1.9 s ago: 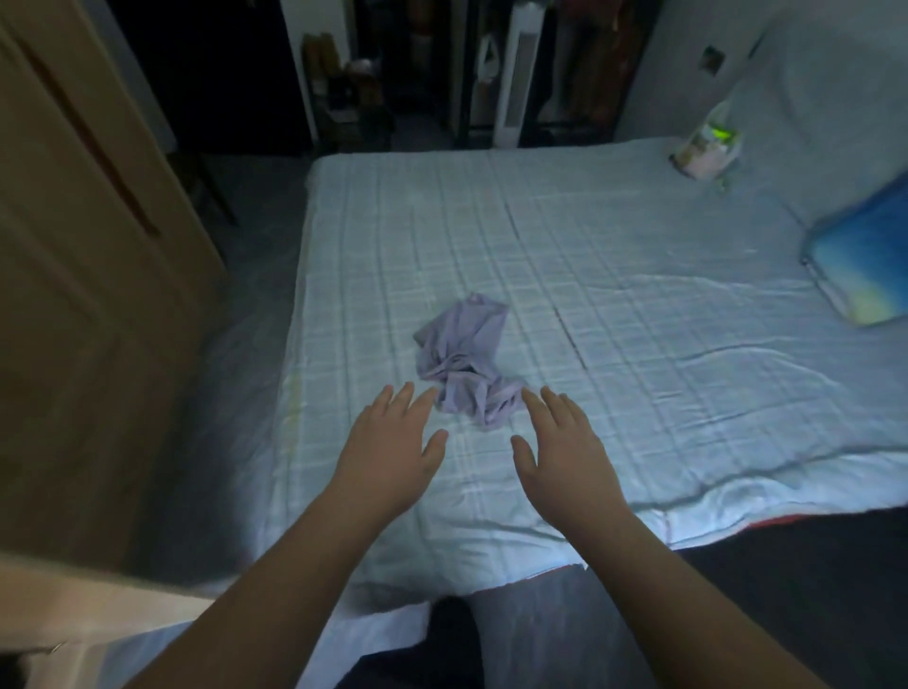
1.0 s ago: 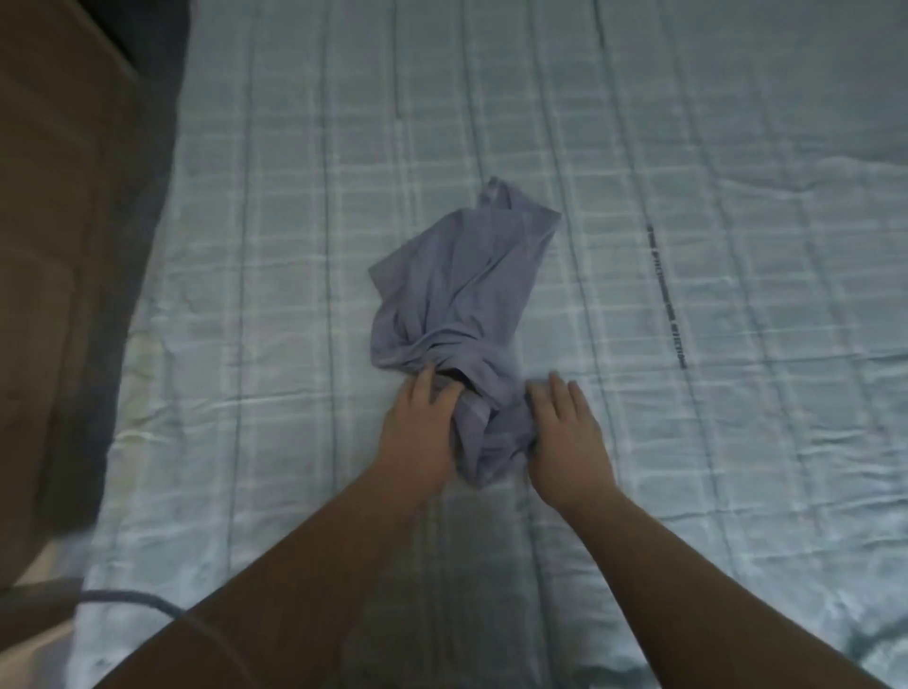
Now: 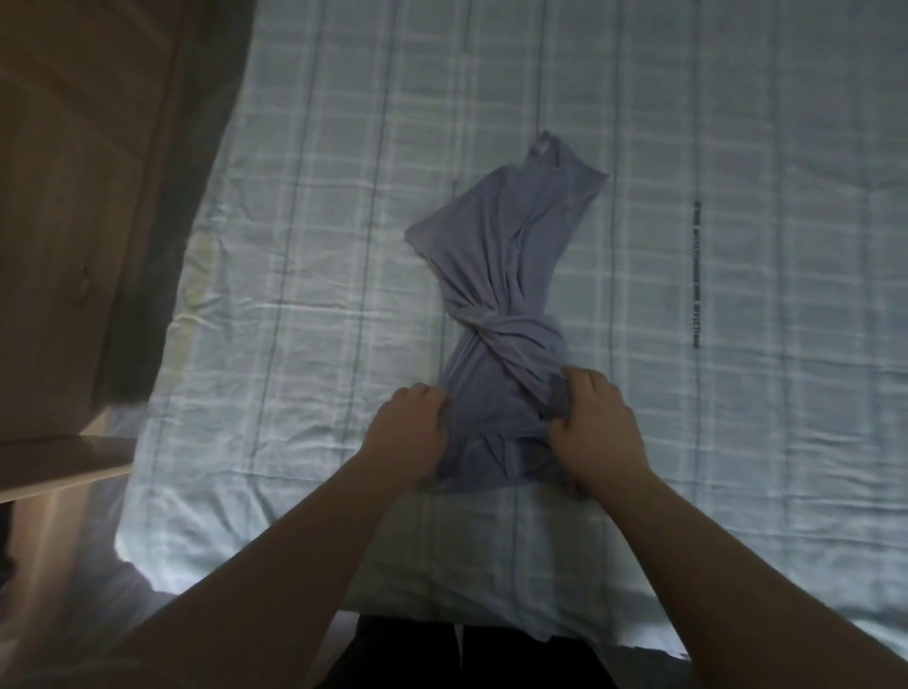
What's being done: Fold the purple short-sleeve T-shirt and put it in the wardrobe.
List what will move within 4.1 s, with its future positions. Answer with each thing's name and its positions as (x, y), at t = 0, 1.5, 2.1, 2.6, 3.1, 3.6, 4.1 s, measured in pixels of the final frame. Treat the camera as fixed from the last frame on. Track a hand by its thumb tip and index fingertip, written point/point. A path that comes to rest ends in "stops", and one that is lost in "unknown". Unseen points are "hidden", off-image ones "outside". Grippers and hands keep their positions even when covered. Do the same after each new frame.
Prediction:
purple short-sleeve polo T-shirt: (504, 320) (567, 332) (605, 384) outside hidden hidden hidden
left hand: (437, 423)/(438, 411) (588, 276)/(577, 286) (619, 240)/(645, 194) unknown
right hand: (560, 422)/(567, 376) (583, 324)/(595, 278) (881, 290)/(861, 244) unknown

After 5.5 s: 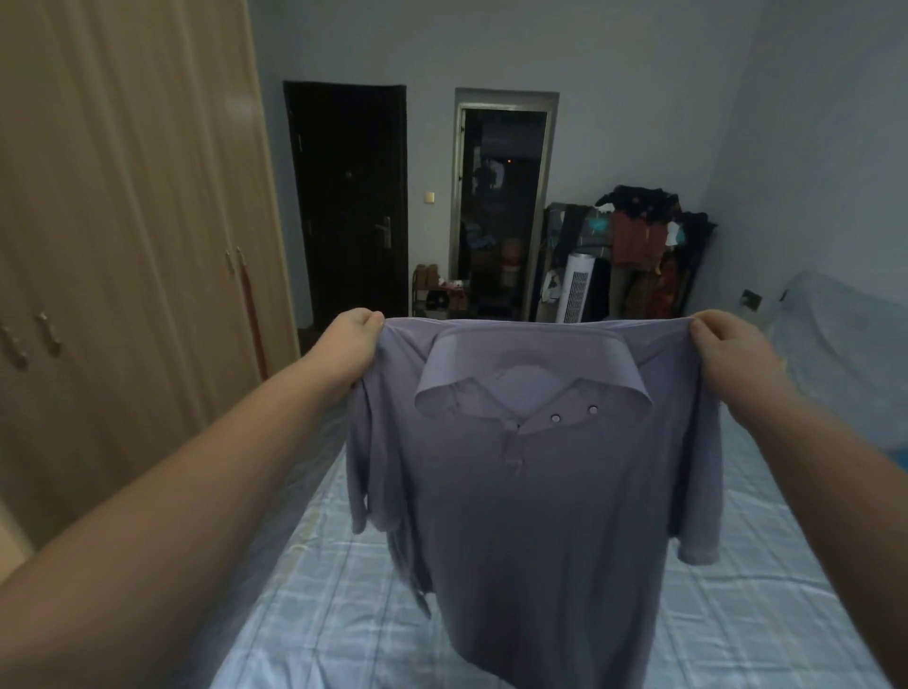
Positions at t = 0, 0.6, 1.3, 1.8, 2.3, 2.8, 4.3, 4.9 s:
purple short-sleeve polo T-shirt: (532, 490) (545, 522) (578, 554) (579, 547) (545, 550) (542, 533) (509, 524) (509, 525)
left hand: (384, 310)/(392, 325) (406, 341)/(405, 354) (446, 367)/(443, 375) (486, 436)/(481, 442) (482, 473)/(479, 477) (516, 482)/(515, 476) (407, 504)/(404, 504) (417, 520)/(416, 525)
right hand: (696, 320)/(680, 331) (736, 338)/(727, 348) (735, 398)/(743, 413) (638, 459)/(630, 454) (588, 482)/(593, 487) (559, 480)/(555, 472) (441, 522)/(442, 506) (453, 528)/(455, 515)

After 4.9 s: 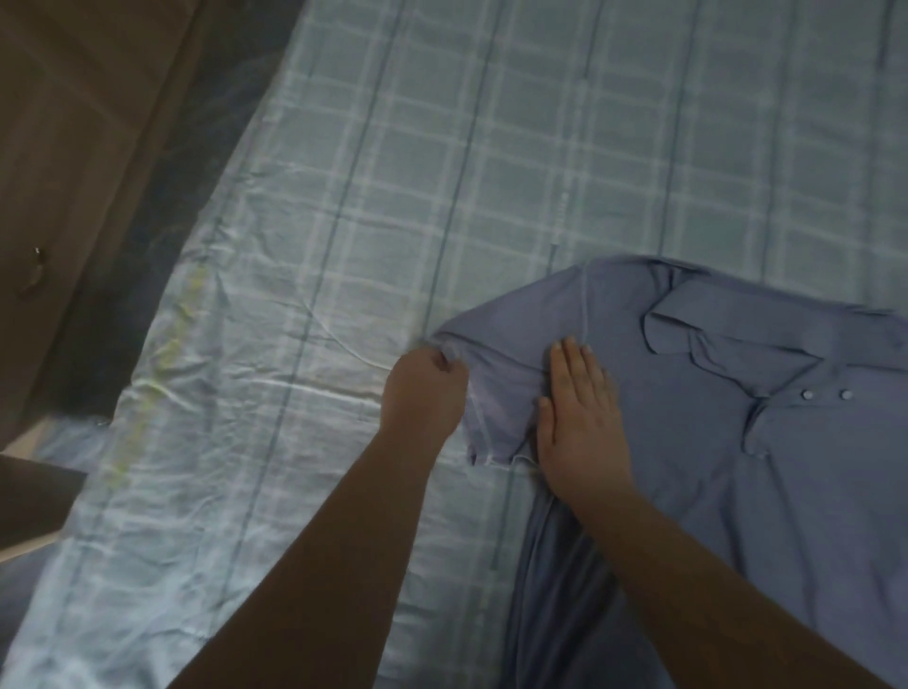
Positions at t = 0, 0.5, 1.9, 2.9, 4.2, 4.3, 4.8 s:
purple short-sleeve polo T-shirt: (738, 497) (742, 495) (821, 550) (826, 457) (821, 538) (798, 537) (767, 640)
left hand: (461, 361)/(456, 377) (441, 355)/(441, 351) (796, 485)/(762, 421) outside (813, 482)/(788, 423) (774, 504)/(751, 444) outside/(659, 649)
right hand: (549, 395)/(561, 351) (531, 382)/(545, 334) (901, 510)/(881, 463) outside (883, 438)/(867, 422) (866, 463)/(842, 433) outside

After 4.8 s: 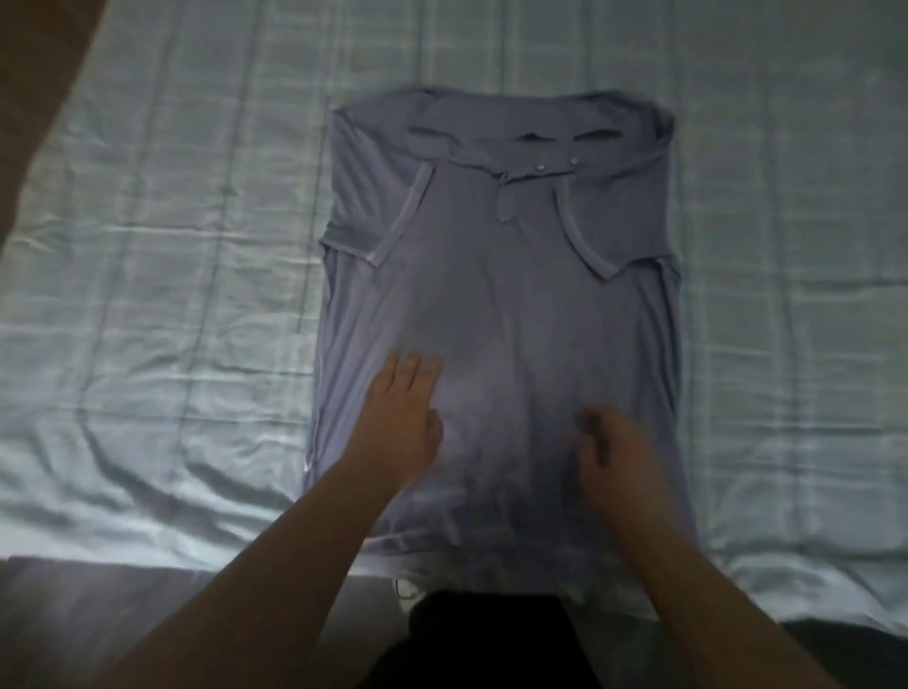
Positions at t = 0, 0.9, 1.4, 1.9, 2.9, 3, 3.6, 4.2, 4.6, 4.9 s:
purple short-sleeve polo T-shirt: (499, 334) (495, 385) (498, 432) (518, 294) (499, 222) (500, 215) (502, 236) (487, 198) (469, 202) (466, 215)
left hand: (432, 414)/(430, 367) (297, 551)/(296, 537) (246, 647)/(249, 633) (253, 323)/(264, 325) (368, 157)/(362, 124) (384, 185)/(379, 156) (382, 250)/(374, 221) (704, 159)/(652, 126) (636, 159)/(620, 145) (588, 80)/(580, 84)
right hand: (586, 447)/(585, 420) (720, 583)/(718, 583) (800, 671)/(782, 649) (805, 336)/(781, 319) (636, 142)/(644, 126) (611, 178)/(626, 155) (626, 253)/(635, 231) (655, 277)/(684, 286) (640, 287)/(664, 295) (554, 252)/(578, 245)

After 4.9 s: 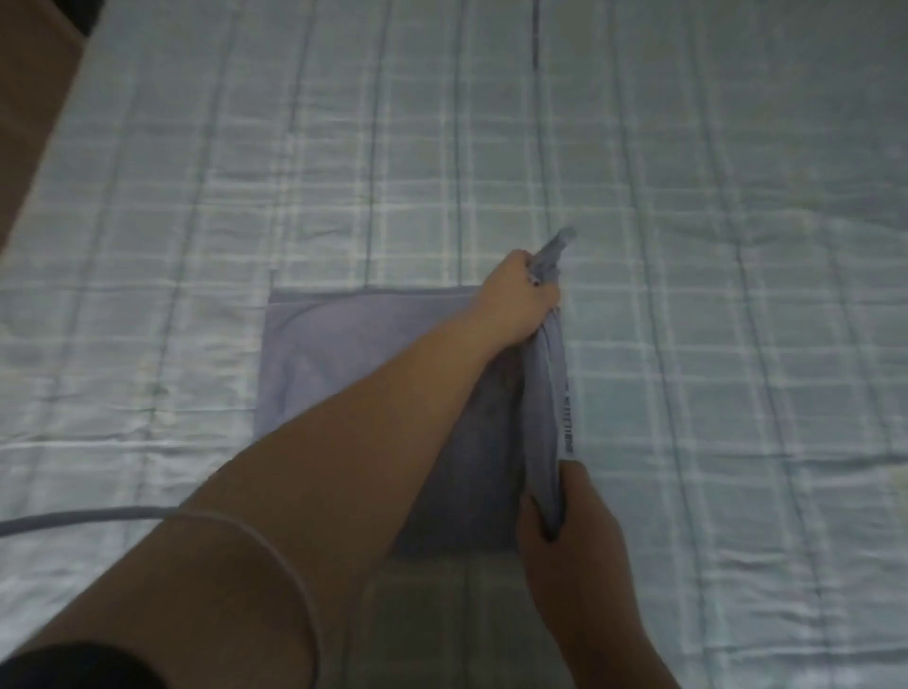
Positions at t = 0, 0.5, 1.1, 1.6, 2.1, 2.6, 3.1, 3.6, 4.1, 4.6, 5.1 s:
purple short-sleeve polo T-shirt: (426, 412) (381, 418) (370, 409) (370, 409) (367, 453) (362, 545) (386, 472) (382, 470) outside hidden hidden
left hand: (548, 276)/(540, 276) (288, 331)/(282, 308) (313, 492)/(331, 438) (303, 566)/(313, 482) (251, 606)/(302, 536) outside/(274, 681) (270, 433)/(255, 429) (283, 466)/(278, 498) outside unknown
right hand: (524, 500)/(551, 507) (244, 546)/(266, 492) (381, 505)/(393, 458) (423, 564)/(403, 487) (469, 587)/(429, 529) (490, 685)/(443, 660) (463, 406)/(469, 413) (443, 452)/(469, 464) (1, 672)/(31, 649) unknown

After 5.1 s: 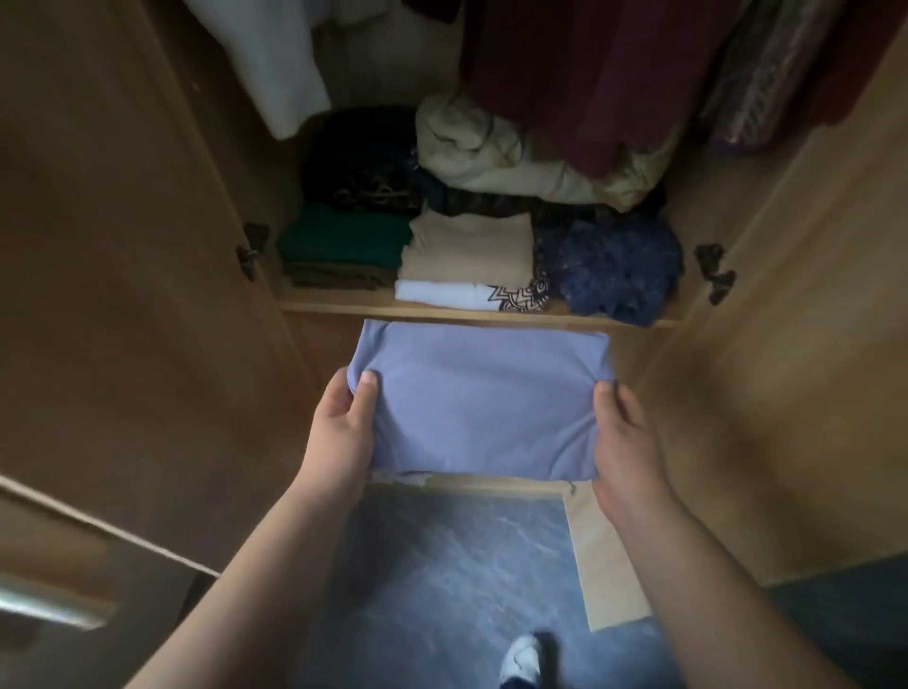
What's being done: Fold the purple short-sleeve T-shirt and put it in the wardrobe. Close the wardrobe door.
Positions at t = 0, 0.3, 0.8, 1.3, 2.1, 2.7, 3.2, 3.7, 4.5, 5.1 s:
purple short-sleeve polo T-shirt: (482, 401) (478, 269) (474, 244) (462, 236) stops
light wooden wardrobe door with brass handle: (787, 391) (787, 391) (787, 391) (787, 391) (787, 391) (787, 391) (894, 311) (673, 243) (625, 181) (548, 304)
left hand: (371, 372)/(388, 368) (393, 231)/(399, 235) (417, 212)/(402, 221) (462, 226)/(453, 211) (570, 327)/(576, 285) (875, 482)/(859, 420) (748, 461)/(732, 403) (515, 363)/(502, 318) (436, 291)/(431, 259) (278, 446)/(256, 404)
right hand: (599, 378)/(579, 386) (568, 250)/(555, 260) (533, 233)/(542, 251) (483, 234)/(488, 226) (632, 349)/(662, 318) outside outside (566, 394)/(609, 323) (504, 293)/(516, 228) (376, 407)/(363, 353)

